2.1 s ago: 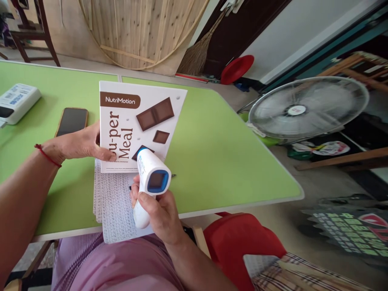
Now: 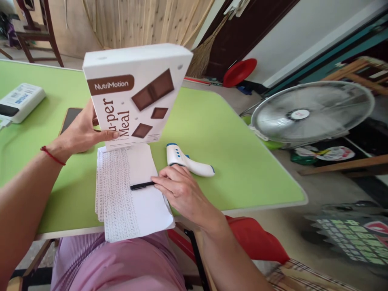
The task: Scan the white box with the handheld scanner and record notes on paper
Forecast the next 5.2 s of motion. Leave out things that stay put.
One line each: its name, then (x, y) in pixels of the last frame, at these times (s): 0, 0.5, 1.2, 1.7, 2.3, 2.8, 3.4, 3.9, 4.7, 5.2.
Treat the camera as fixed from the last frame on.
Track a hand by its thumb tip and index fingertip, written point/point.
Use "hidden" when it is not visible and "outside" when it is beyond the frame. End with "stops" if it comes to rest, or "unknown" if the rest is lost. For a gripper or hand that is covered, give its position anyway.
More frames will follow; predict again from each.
white NutriMotion Su-per Meal box: (135, 102) (137, 112) stops
black pen: (150, 184) (155, 180) (163, 149) (163, 146) (158, 148) (160, 148) (159, 148) (160, 148) stops
left hand: (124, 138)/(121, 109) (118, 130)/(107, 103) (159, 215)/(158, 175) stops
right hand: (158, 181)/(149, 184) (159, 179)/(154, 182) (142, 151)/(147, 149) (140, 149)/(142, 152) (137, 150)/(139, 155) (139, 149)/(140, 154) (139, 149)/(141, 155) (140, 148)/(142, 154) stops

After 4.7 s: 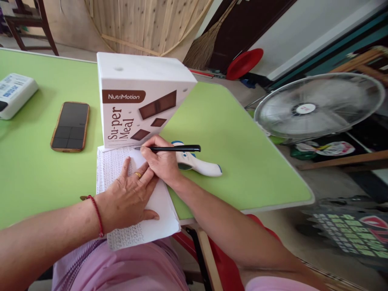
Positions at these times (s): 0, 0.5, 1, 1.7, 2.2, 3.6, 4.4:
white NutriMotion Su-per Meal box: (142, 105) (142, 105) (142, 105) (142, 105) (142, 105) (147, 122) (148, 119)
white and blue handheld scanner: (194, 162) (194, 162) (194, 162) (194, 162) (194, 162) (188, 159) (169, 185)
black pen: (168, 149) (169, 149) (167, 148) (165, 183) (118, 170) stops
right hand: (143, 146)/(145, 152) (144, 146)/(145, 152) (142, 147)/(144, 152) (178, 155)/(164, 157) (162, 178)/(147, 177) (194, 169)/(188, 150) (155, 197)/(149, 188)

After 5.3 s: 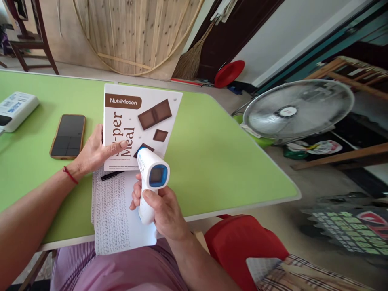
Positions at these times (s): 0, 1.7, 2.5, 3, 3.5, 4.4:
white NutriMotion Su-per Meal box: (140, 128) (132, 118) (128, 116) (125, 115) stops
white and blue handheld scanner: (151, 180) (184, 165) stops
black pen: (115, 174) (115, 174) (136, 175) (222, 156) (160, 160) (158, 161)
left hand: (131, 143)/(127, 137) (121, 137)/(113, 119) unknown
right hand: (141, 190)/(137, 191) (159, 168)/(152, 163) (155, 167)/(147, 170) (179, 153)/(186, 155) (136, 158)/(138, 161) (134, 161)/(138, 164)

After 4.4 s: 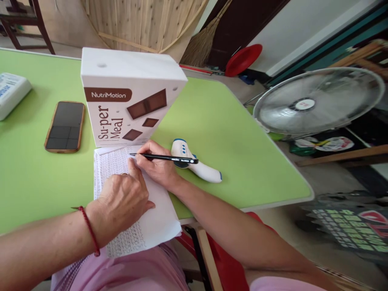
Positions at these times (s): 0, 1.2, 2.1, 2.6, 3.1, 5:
black pen: (165, 158) (166, 157) (169, 155) (168, 154) (167, 155) (153, 181)
right hand: (137, 155)/(141, 159) (139, 153)/(142, 157) (142, 152)/(144, 156) (141, 151)/(143, 155) (141, 151)/(143, 155) (143, 186)/(143, 166)

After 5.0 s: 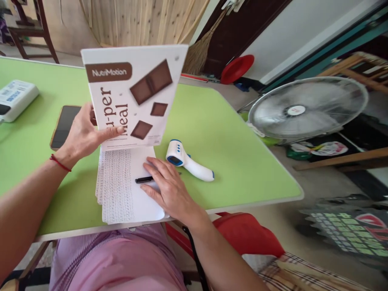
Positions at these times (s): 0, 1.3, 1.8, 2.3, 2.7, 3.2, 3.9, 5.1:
white NutriMotion Su-per Meal box: hidden (142, 109) (138, 112) (138, 111) (138, 111) (139, 112) (140, 117) hidden
white and blue handheld scanner: (188, 162) (153, 162) (150, 167) (150, 166) (150, 166) (196, 149) (190, 153) (190, 153)
black pen: (150, 179) (156, 181) (156, 181) (156, 181) (156, 181) (156, 181) (154, 183) (176, 173)
right hand: (141, 184)/(141, 165) (145, 170)/(139, 170) (138, 176)/(136, 179) (138, 176)/(136, 172) (137, 175)/(136, 168) (175, 170)/(176, 162) (169, 177)/(163, 177) (145, 175)/(143, 175)

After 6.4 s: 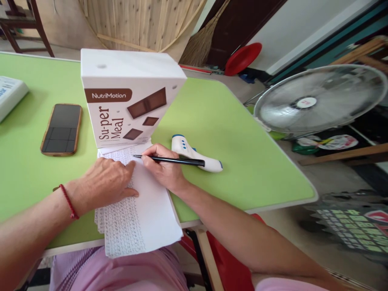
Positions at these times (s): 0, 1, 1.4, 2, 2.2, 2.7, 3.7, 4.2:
black pen: (170, 160) (170, 160) (171, 160) (173, 159) (174, 160) (175, 160) (179, 169) (139, 171)
left hand: (132, 190)/(125, 173) (131, 189)/(125, 172) (132, 189)/(125, 172) (131, 189)/(126, 170) (132, 189)/(126, 170) (131, 189)/(127, 169) (131, 189)/(126, 169) (95, 125)/(100, 118)
right hand: (143, 156)/(144, 159) (145, 156)/(145, 159) (146, 155)/(146, 159) (148, 156)/(148, 158) (148, 155)/(149, 158) (149, 155)/(150, 159) (154, 153)/(152, 153) (155, 163)/(143, 162)

